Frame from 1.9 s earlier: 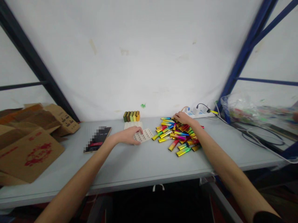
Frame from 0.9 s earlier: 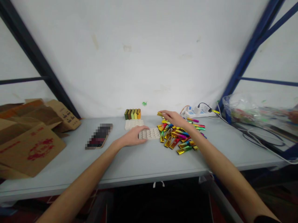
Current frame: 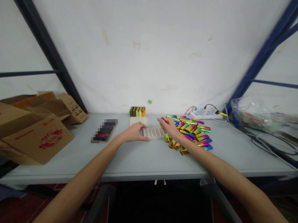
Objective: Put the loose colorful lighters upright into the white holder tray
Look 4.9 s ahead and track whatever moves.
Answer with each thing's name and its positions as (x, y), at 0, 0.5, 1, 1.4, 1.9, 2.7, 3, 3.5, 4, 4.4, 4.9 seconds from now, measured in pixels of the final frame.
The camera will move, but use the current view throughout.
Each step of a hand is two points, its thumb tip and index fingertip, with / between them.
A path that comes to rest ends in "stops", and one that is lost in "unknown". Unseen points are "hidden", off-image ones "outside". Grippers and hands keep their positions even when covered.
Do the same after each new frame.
red and gold lighter: (162, 121) (162, 122) (148, 126) (146, 126) stops
red and gold lighter: hidden hidden hidden hidden hidden (166, 124) (164, 124) (160, 124) (159, 124) (159, 127) (153, 128)
right hand: (157, 118)/(164, 126) (156, 120)/(161, 126) (147, 126)/(150, 129) (145, 127)/(147, 128) (145, 129)/(147, 128) (167, 127)/(164, 126) (166, 126)/(165, 125) (158, 120)/(160, 123) (156, 118)/(158, 128) (157, 122)/(161, 130) (151, 125)/(151, 126)

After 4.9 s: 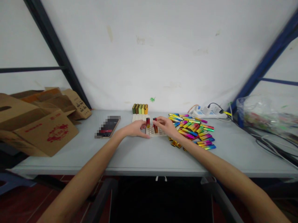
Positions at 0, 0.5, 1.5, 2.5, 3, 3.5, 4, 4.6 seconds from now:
red and gold lighter: (156, 126) (149, 125) stops
blue and gold lighter: hidden hidden hidden (173, 127) (171, 124) (167, 123) (161, 122) (162, 124)
right hand: (153, 122)/(154, 124) (149, 123)/(151, 126) (168, 118)/(168, 120) (175, 128)/(173, 125) (174, 127)/(172, 125) unknown

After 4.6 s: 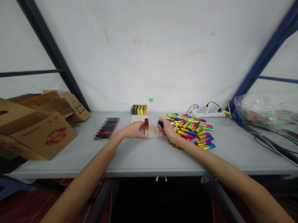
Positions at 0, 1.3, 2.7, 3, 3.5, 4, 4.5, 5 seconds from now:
blue and gold lighter: (161, 124) (148, 126) stops
silver and gold lighter: hidden hidden hidden hidden hidden (162, 132) (163, 122) (154, 125)
green and gold lighter: (168, 137) (168, 137) (168, 137) (168, 137) (168, 137) (166, 134) (158, 135) (158, 135)
right hand: (159, 118)/(160, 127) (148, 127)/(150, 127) (169, 127)/(179, 126) (170, 127)/(175, 126) (174, 135)/(171, 132) (172, 135)/(170, 133) (164, 123)/(163, 123) (154, 122)/(155, 126)

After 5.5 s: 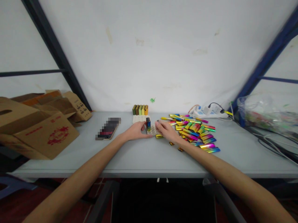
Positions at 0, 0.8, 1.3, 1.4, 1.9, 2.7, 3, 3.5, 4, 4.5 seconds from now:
silver and gold lighter: (158, 123) (161, 125) (159, 124) (155, 124) (152, 128) (149, 129) stops
silver and gold lighter: hidden hidden hidden hidden hidden hidden hidden (168, 118) (166, 123) (161, 125)
right hand: (155, 123)/(159, 129) (155, 124)/(162, 130) (154, 125)/(160, 129) (154, 124)/(157, 129) (153, 127)/(157, 131) (150, 130)/(151, 129) (166, 123)/(166, 124) (170, 121)/(170, 120) (162, 118)/(166, 123) (159, 118)/(162, 130)

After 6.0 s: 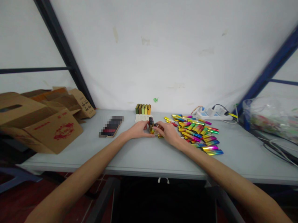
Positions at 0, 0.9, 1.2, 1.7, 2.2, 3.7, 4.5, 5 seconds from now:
green and gold lighter: (162, 136) (164, 136) (164, 135) (165, 135) (164, 135) (167, 121) (169, 120) (167, 122)
left hand: (155, 137)/(148, 129) (155, 137)/(149, 128) (153, 139)/(149, 127) (137, 119)/(134, 125) (136, 121)/(130, 124) (155, 135)/(149, 128) (155, 139)/(150, 131) (154, 139)/(149, 131)
right hand: (152, 128)/(155, 129) (165, 143)/(168, 138) (164, 142)/(166, 137) (165, 140)/(167, 136) (167, 138)/(167, 135) (166, 119)/(169, 122) (166, 113)/(169, 124) (165, 115)/(166, 125)

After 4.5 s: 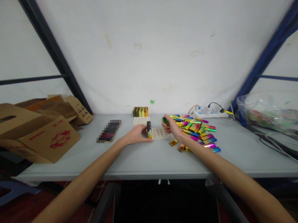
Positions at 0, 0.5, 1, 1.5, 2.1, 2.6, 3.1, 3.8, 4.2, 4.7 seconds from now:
green and gold lighter: (165, 121) (163, 123) (158, 123) (153, 126) stops
red and gold lighter: hidden hidden hidden hidden (170, 123) (164, 118) (163, 124) (166, 124) (165, 124) (160, 127)
right hand: (163, 115)/(166, 125) (162, 117)/(163, 127) (157, 121)/(160, 123) (154, 129)/(154, 126) (170, 125)/(172, 125) (164, 119)/(164, 118) (161, 123)/(161, 122) (164, 116)/(168, 127) (163, 117)/(164, 127) (157, 123)/(159, 124)

